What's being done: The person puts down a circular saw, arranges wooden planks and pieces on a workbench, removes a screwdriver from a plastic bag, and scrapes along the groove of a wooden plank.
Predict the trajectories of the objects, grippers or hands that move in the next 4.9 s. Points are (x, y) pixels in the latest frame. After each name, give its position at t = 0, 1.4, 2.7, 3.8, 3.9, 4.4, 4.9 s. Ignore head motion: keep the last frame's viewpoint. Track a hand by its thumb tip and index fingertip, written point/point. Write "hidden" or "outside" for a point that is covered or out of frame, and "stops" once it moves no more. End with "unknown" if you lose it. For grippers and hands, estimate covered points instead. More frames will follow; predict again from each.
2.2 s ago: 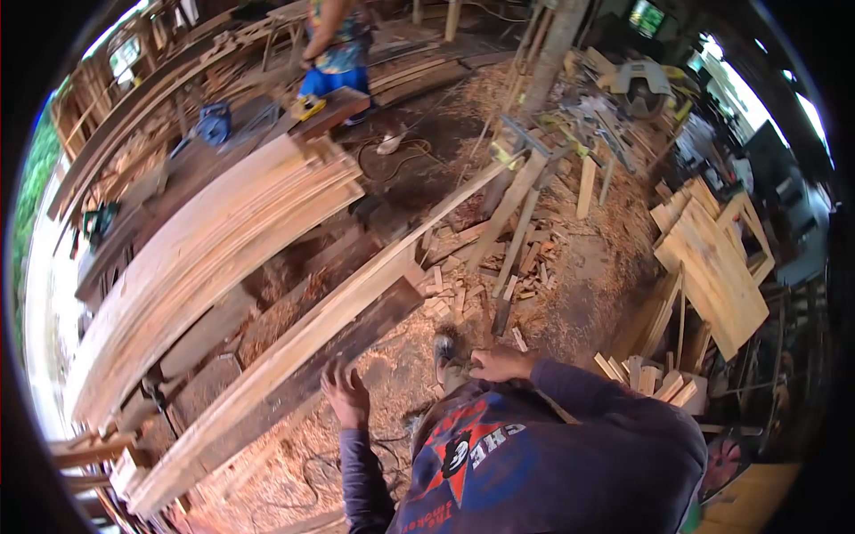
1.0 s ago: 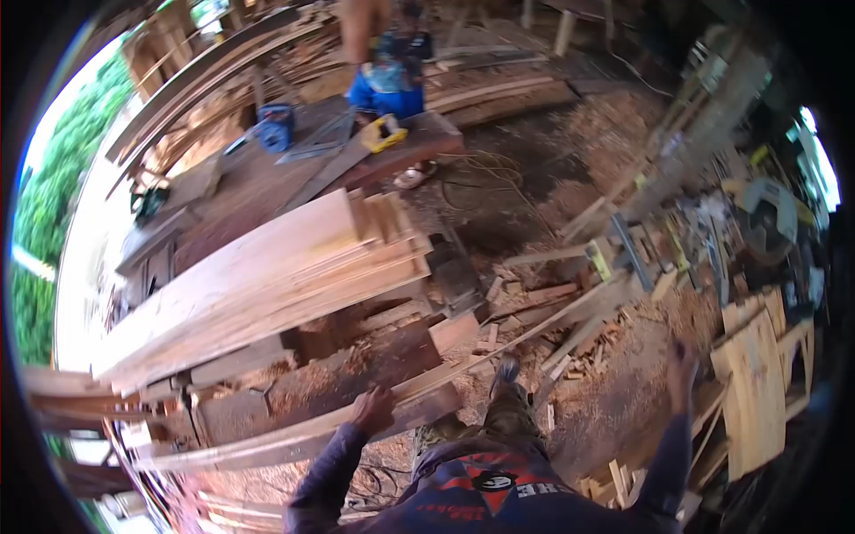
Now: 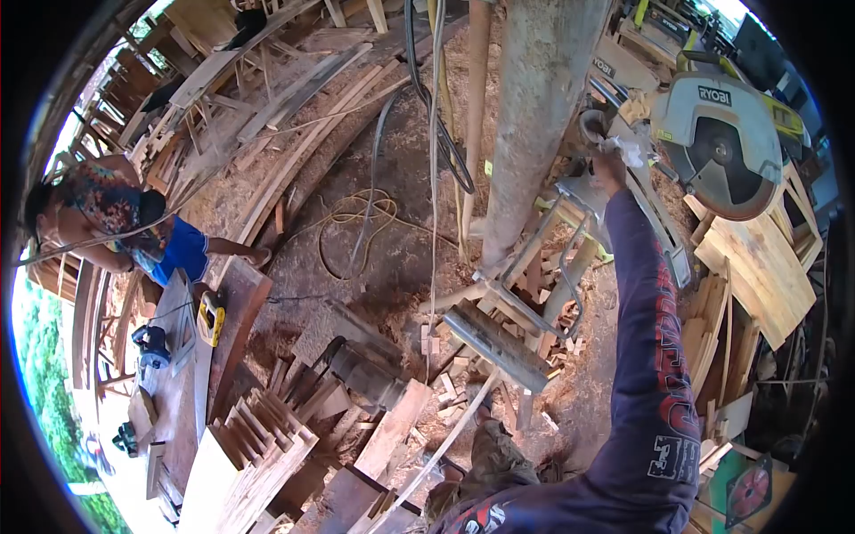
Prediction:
white plastic bag: hidden outside outside outside outside (296, 533) outside

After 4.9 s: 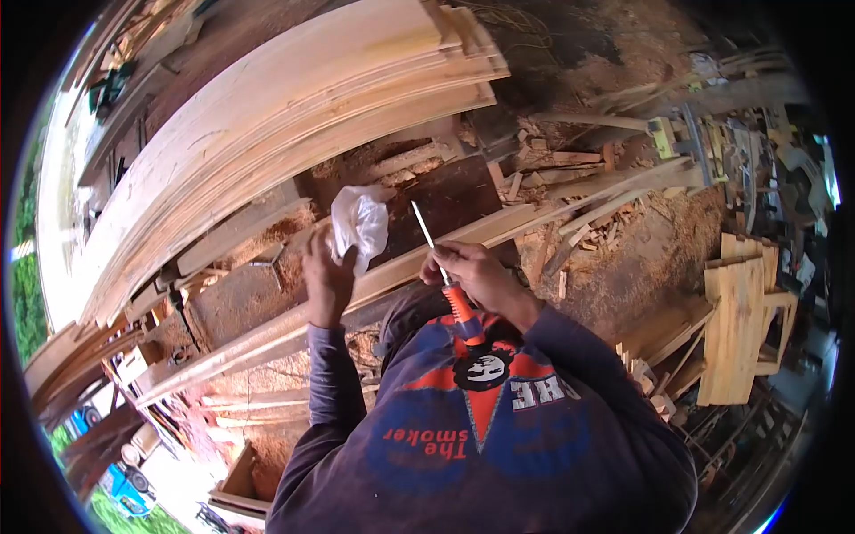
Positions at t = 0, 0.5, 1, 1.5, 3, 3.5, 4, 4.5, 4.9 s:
white plastic bag: (358, 224) (343, 215) (343, 215) hidden hidden hidden hidden hidden hidden
orange-handled screwdriver: (450, 284) (453, 299) (535, 299) (521, 280) (517, 289) (517, 289) (516, 274) (499, 284) (504, 278)
long grooved wooden plank: (341, 299) (341, 299) (322, 282) (310, 280) (339, 278) (318, 278) (314, 279) (316, 292) (333, 295)
left hand: (351, 246)/(330, 226) (419, 245)/(433, 250) (481, 259)/(482, 236) (454, 264)/(460, 247) (506, 256)/(497, 243) (517, 249)/(493, 237) (518, 249)/(496, 237) (512, 243)/(492, 235) (499, 247)/(491, 244)
right hand: (437, 248)/(429, 267) (450, 320)/(439, 304) (537, 309)/(545, 291) (523, 293)/(528, 286) (517, 297)/(520, 277) (522, 296)/(525, 283) (518, 284)/(517, 272) (498, 292)/(499, 283) (497, 284)/(500, 267)

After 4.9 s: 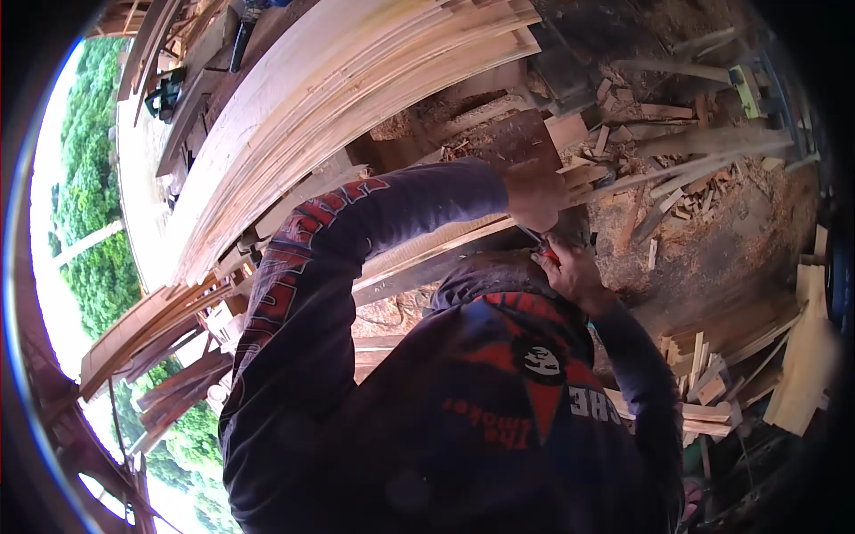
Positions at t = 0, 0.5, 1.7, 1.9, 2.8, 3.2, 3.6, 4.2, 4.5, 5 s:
orange-handled screwdriver: (548, 250) (550, 245) (490, 199) (497, 206) (504, 200) (503, 201) (502, 196) (503, 197) (503, 199) (471, 223)
long grooved wooden plank: (407, 251) (397, 266) (403, 254) (403, 257) (407, 269) (403, 267) (403, 261) (403, 261) (402, 266) (395, 274)
left hand: (538, 215)/(531, 211) (544, 222)/(540, 214) (558, 190)/(581, 203) (556, 188)/(561, 190) (535, 220)/(558, 226) (535, 228)/(545, 221) (533, 224)/(541, 218) (535, 223)/(544, 218) (538, 229)/(547, 224) (537, 233)/(546, 227)
right hand: (538, 256)/(545, 236) (546, 251)/(546, 234) (506, 189)/(495, 180) (518, 204)/(507, 193) (515, 201)/(504, 189) (513, 199)/(504, 186) (513, 193)/(503, 182) (514, 195)/(505, 184) (512, 199)/(507, 187) (477, 211)/(479, 202)

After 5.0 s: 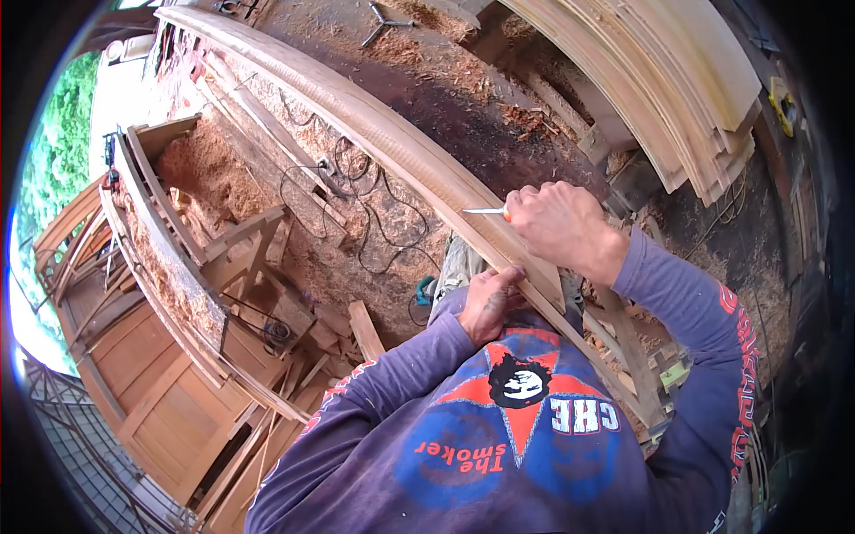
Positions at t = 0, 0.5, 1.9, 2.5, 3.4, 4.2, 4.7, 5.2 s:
orange-handled screwdriver: (506, 211) (506, 196) (502, 197) (512, 189) (509, 191) (439, 141) (443, 142) (431, 118)
long grooved wooden plank: (387, 136) (383, 139) (392, 140) (399, 130) (404, 134) (365, 115) (356, 119) (345, 107)
left hand: (521, 270)/(527, 271) (520, 270)/(527, 270) (528, 268)/(530, 264) (539, 270)/(535, 263) (537, 272)/(534, 261) (524, 259)/(535, 266) (528, 269)/(531, 275) (454, 193)/(457, 200)
right hand: (525, 216)/(531, 209) (518, 203)/(525, 188) (524, 200)/(523, 189) (523, 196)/(529, 182) (519, 206)/(527, 190) (453, 148)/(461, 139) (447, 158)/(468, 137) (435, 132)/(457, 112)

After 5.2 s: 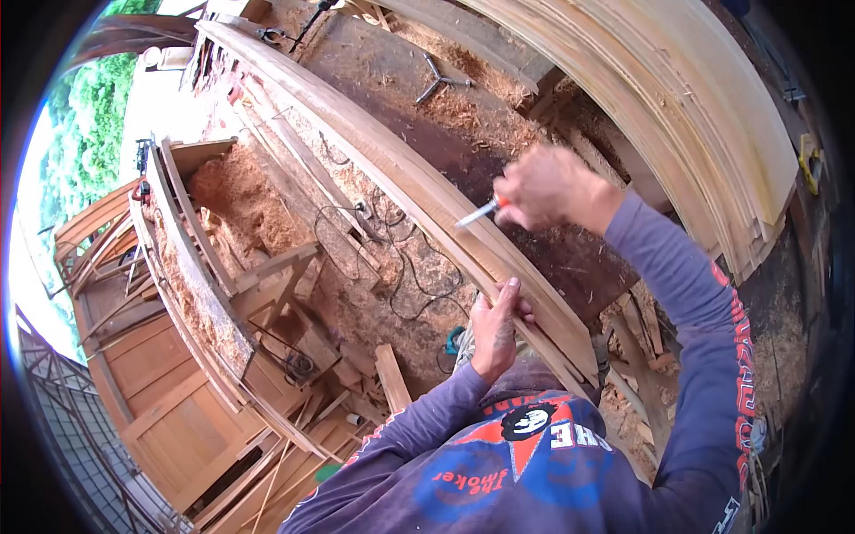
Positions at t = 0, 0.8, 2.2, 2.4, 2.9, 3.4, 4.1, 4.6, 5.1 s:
orange-handled screwdriver: (497, 204) (454, 174) (407, 132) (404, 132) (383, 121) (360, 103) (367, 106) (390, 95) (472, 192)
long grooved wooden plank: (407, 180) (384, 159) (351, 141) (355, 139) (343, 121) (340, 118) (335, 113) (349, 101) (326, 133)
left hand: (514, 282)/(514, 286) (529, 304)/(521, 277) (418, 202)/(428, 206) (399, 186)/(414, 197) (402, 187)/(416, 195) (402, 188)/(416, 200) (401, 188)/(418, 199) (388, 132)/(400, 136) (377, 163)/(378, 159)
right hand: (502, 221)/(522, 199) (455, 189)/(477, 173) (405, 139)/(439, 127) (402, 134)/(433, 121) (385, 125)/(419, 107) (361, 109)/(395, 90) (366, 109)/(401, 100) (391, 98)/(423, 96) (445, 216)/(483, 208)

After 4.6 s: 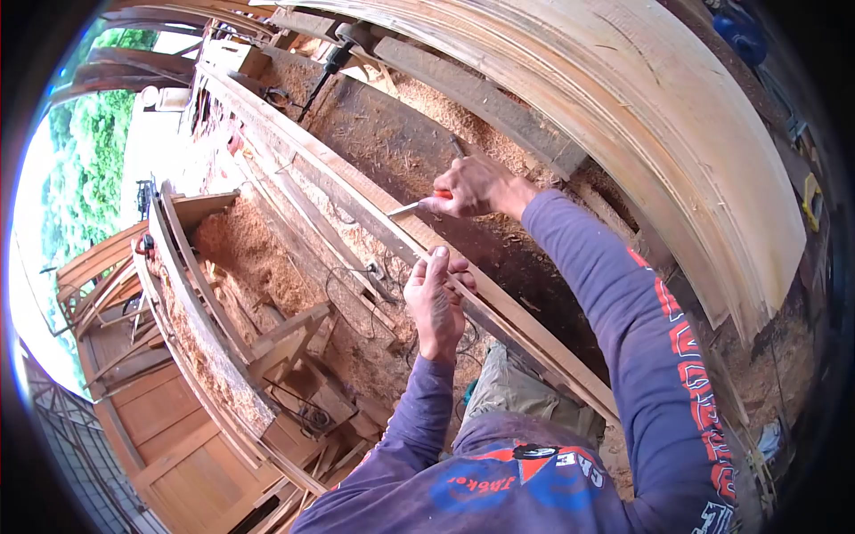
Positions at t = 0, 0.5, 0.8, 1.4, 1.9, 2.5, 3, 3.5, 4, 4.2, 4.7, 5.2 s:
orange-handled screwdriver: (427, 200) (526, 325) (530, 397) (510, 374) (391, 237) (386, 205) (388, 202) (354, 175) (320, 155) (311, 156) (324, 134) (445, 378)
long grooved wooden plank: (387, 214) (363, 246) (366, 242) (328, 209) (336, 213) (338, 205) (333, 200) (319, 192) (309, 182) (305, 182) (279, 178) (255, 232)
left hand: (435, 254)/(444, 252) (423, 283)/(420, 273) (427, 281)/(426, 273) (405, 275)/(421, 278) (413, 299)/(416, 290) (413, 302)/(417, 294) (414, 301)/(418, 298) (411, 303)/(415, 303) (408, 305)/(414, 305) (408, 309)/(415, 307) (389, 317)/(402, 316) (350, 326)/(377, 332)
right hand: (429, 204)/(461, 200) (501, 348)/(534, 335) (503, 401)/(526, 389) (478, 381)/(501, 392) (407, 248)/(409, 228) (395, 213)/(410, 198) (389, 205)/(411, 190) (354, 184)/(381, 165) (327, 162)/(348, 147) (313, 160)/(336, 149) (315, 150)/(343, 145) (427, 411)/(439, 410)

